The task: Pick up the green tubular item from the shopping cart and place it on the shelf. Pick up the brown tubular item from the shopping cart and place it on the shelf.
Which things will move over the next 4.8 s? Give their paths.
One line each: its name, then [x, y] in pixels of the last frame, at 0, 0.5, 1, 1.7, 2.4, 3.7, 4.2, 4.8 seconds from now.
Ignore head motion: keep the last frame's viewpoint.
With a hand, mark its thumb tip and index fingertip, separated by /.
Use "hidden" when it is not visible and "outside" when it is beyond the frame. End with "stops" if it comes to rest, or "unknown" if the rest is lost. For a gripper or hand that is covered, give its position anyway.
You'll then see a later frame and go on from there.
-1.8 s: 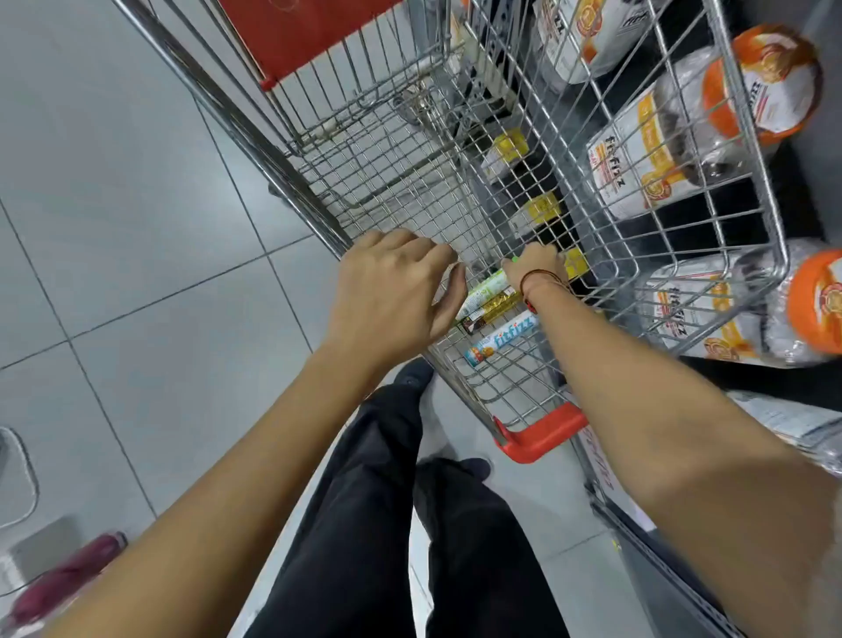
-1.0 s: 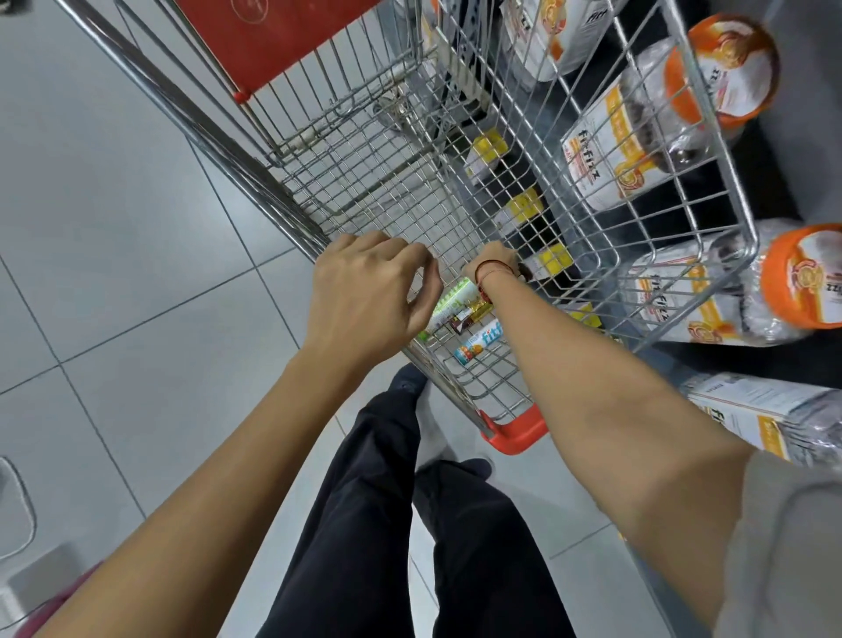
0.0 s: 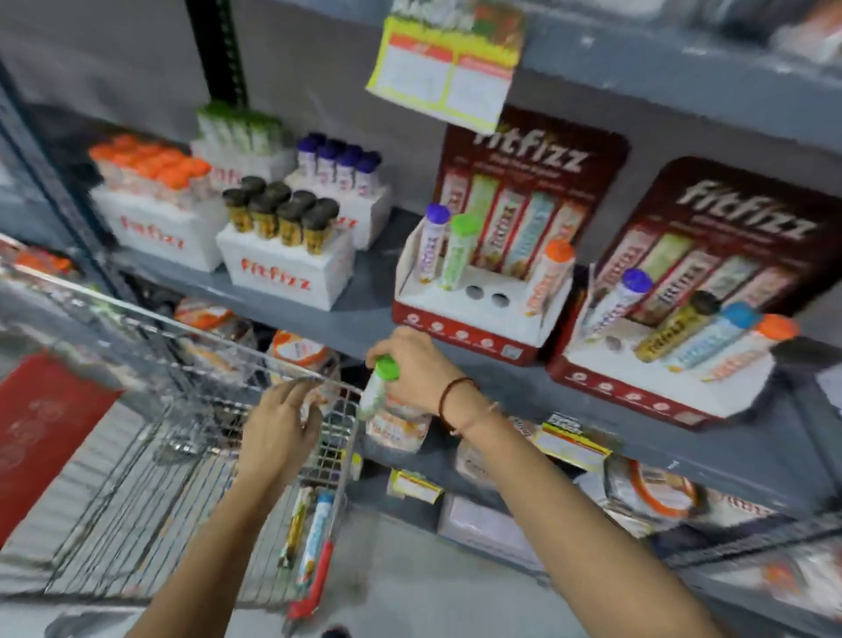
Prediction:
green Fitfizz tube: [376, 389] [637, 370] [700, 359] [694, 313] [674, 319] hidden hidden hidden
brown Fitfizz tube: [296, 526] [296, 526] [296, 526] [296, 526] [296, 526] [296, 526] [296, 531] [282, 481]
left hand: [310, 411]/[309, 387] [491, 410]/[490, 380] [517, 422]/[507, 394] [539, 421]/[524, 394] [530, 418]/[526, 382] [213, 539]/[208, 534] [213, 534]/[209, 531] [216, 543]/[214, 544]
right hand: [392, 368]/[371, 362] [581, 346]/[558, 321] [657, 318]/[656, 307] [683, 284]/[687, 259] [658, 296]/[663, 263] [280, 503]/[293, 486] [295, 488]/[304, 482] [287, 465]/[286, 452]

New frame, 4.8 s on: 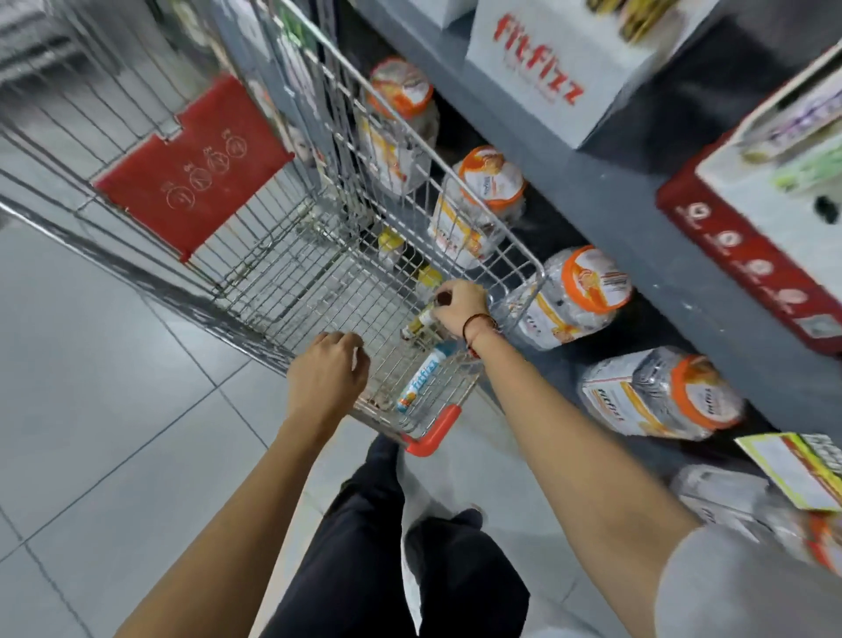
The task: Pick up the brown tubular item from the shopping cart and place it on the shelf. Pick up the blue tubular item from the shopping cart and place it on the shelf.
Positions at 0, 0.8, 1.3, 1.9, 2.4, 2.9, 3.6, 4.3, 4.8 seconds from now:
brown Fitfizz tube: [422, 320] outside outside outside outside outside outside hidden hidden
left hand: [359, 353]/[357, 352] [654, 307]/[662, 266] [672, 336]/[682, 292] [679, 332]/[681, 288] [661, 327]/[686, 281] [659, 323]/[696, 278] [612, 291]/[636, 253] [369, 340]/[361, 322] [374, 342]/[361, 340]
right hand: [434, 309]/[436, 294] outside outside outside outside outside outside [416, 330]/[420, 329] [421, 350]/[428, 344]

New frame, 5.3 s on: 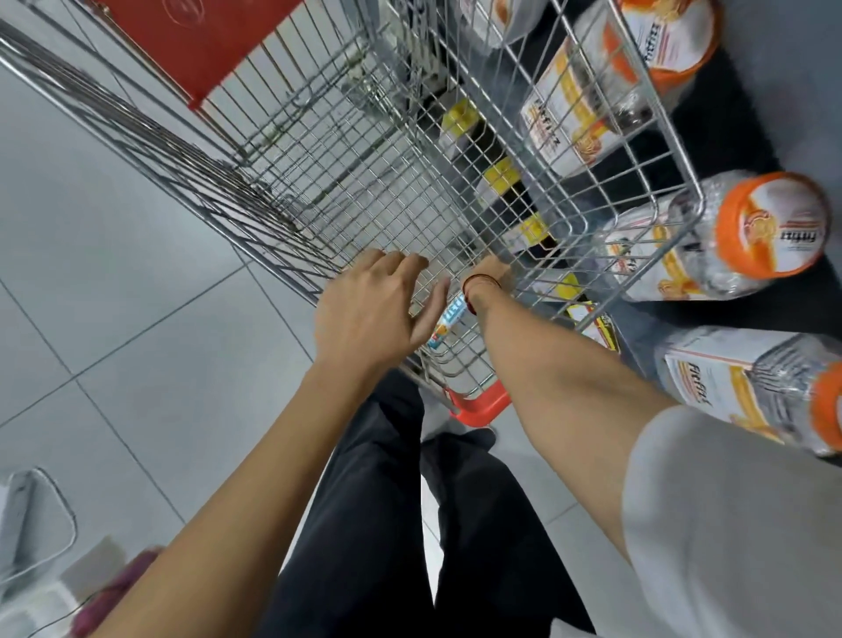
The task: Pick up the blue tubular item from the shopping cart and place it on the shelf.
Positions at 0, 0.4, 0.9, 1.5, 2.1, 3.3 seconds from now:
blue Fitfizz tube: [447, 318] [475, 285] outside hidden hidden hidden
left hand: [447, 276]/[420, 272] [445, 279]/[422, 279] [517, 259]/[514, 239] outside outside outside
right hand: [467, 279]/[473, 278] [479, 268]/[483, 252] [830, 227]/[834, 164] unknown

